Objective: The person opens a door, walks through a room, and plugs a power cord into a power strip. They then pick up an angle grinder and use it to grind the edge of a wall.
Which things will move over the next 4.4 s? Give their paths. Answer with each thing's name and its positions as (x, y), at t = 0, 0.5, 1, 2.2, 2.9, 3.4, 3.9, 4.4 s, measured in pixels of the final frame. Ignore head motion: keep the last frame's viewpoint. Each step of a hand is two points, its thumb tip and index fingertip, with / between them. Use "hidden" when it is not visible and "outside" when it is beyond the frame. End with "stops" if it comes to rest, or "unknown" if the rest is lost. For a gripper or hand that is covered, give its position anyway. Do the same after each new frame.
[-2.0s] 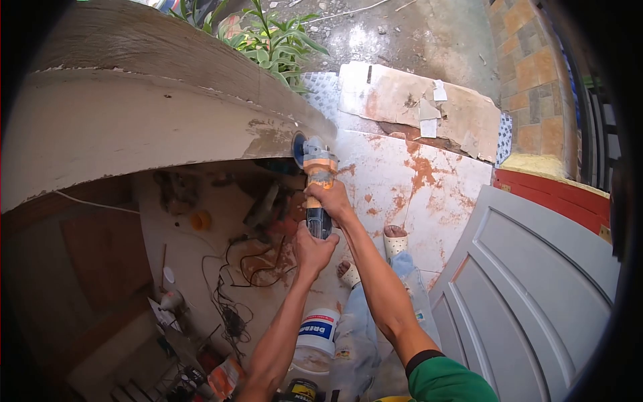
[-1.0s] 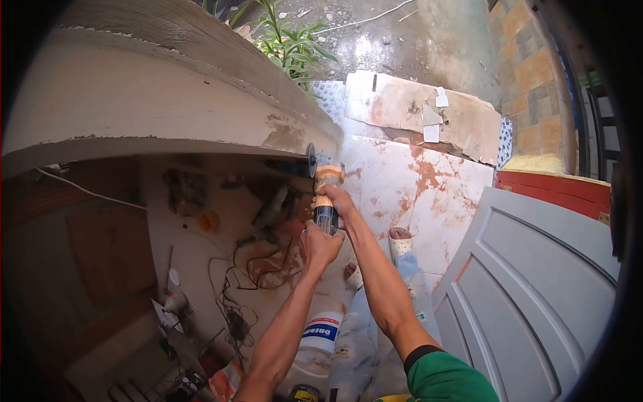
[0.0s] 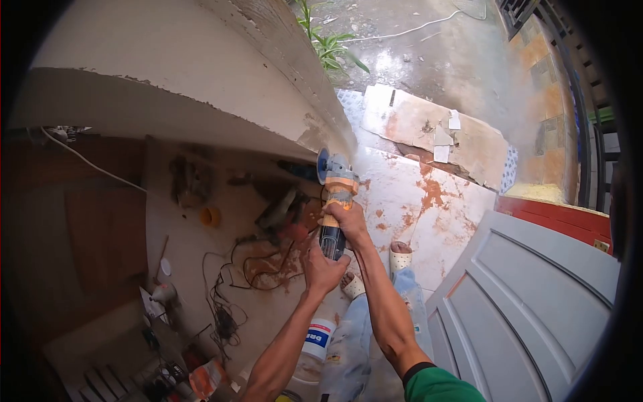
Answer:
orange angle grinder: (338, 201) (342, 193) (337, 216) (343, 196) (335, 194) (341, 190) (347, 188) (340, 188)
left hand: (344, 254)/(327, 244) (346, 241)/(330, 233) (335, 272)/(317, 255) (347, 243)/(330, 234) (348, 256)/(327, 242) (349, 241)/(331, 230) (355, 230)/(337, 223) (349, 244)/(331, 231)
right hand: (326, 207)/(328, 206) (333, 198)/(333, 198) (324, 221)/(325, 216) (334, 201)/(335, 201) (321, 205)/(325, 202) (331, 197)/(334, 195) (338, 190)/(338, 191) (330, 198)/(332, 196)

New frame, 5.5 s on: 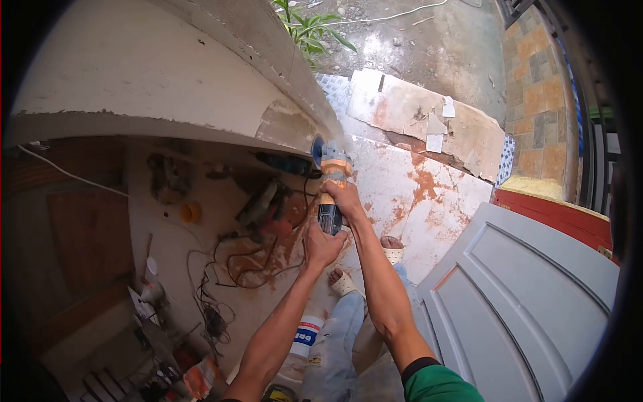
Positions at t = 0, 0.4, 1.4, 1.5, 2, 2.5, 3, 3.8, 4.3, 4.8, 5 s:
orange angle grinder: (333, 184) (323, 189) (325, 184) (326, 183) (331, 186) (319, 197) (325, 192) (320, 196) (323, 198) (328, 205) (316, 200)
left hand: (341, 232)/(324, 225) (335, 257)/(314, 241) (338, 247)/(317, 235) (337, 244)/(319, 235) (338, 236)/(322, 228) (329, 260)/(310, 244) (331, 248)/(313, 234) (329, 260)/(311, 247) (328, 254)/(312, 243) (333, 265)/(318, 249) (326, 268)/(307, 251)
right hand: (323, 188)/(324, 188) (309, 206)/(313, 200) (313, 195)/(315, 193) (314, 193)/(315, 192) (320, 190)/(321, 190) (307, 211)/(310, 205) (313, 199)/(315, 199) (309, 207)/(310, 206) (311, 207)/(312, 205) (318, 216)/(319, 212) (304, 216)/(307, 210)

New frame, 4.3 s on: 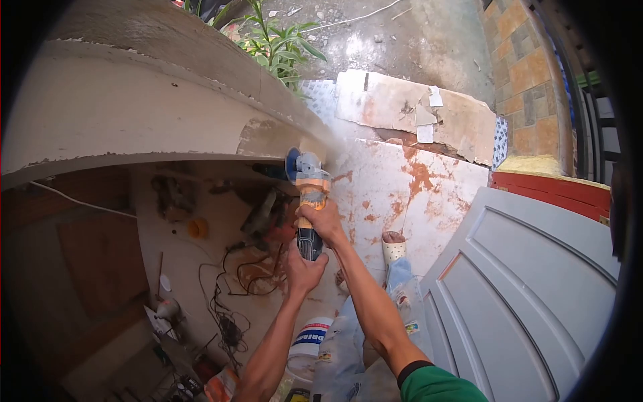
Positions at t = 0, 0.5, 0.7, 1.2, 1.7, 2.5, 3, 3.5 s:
left hand: (322, 253)/(306, 244) (327, 263)/(311, 250) (318, 266)/(300, 252) (325, 246)/(310, 237) (326, 247)/(309, 237) (329, 251)/(314, 239) (326, 238)/(311, 229) (325, 240)/(313, 230)
right hand: (300, 211)/(302, 208) (306, 218)/(308, 215) (291, 219)/(294, 214) (305, 204)/(307, 202) (301, 202)/(304, 202) (308, 210)/(310, 208) (308, 200)/(311, 199) (314, 202)/(315, 202)

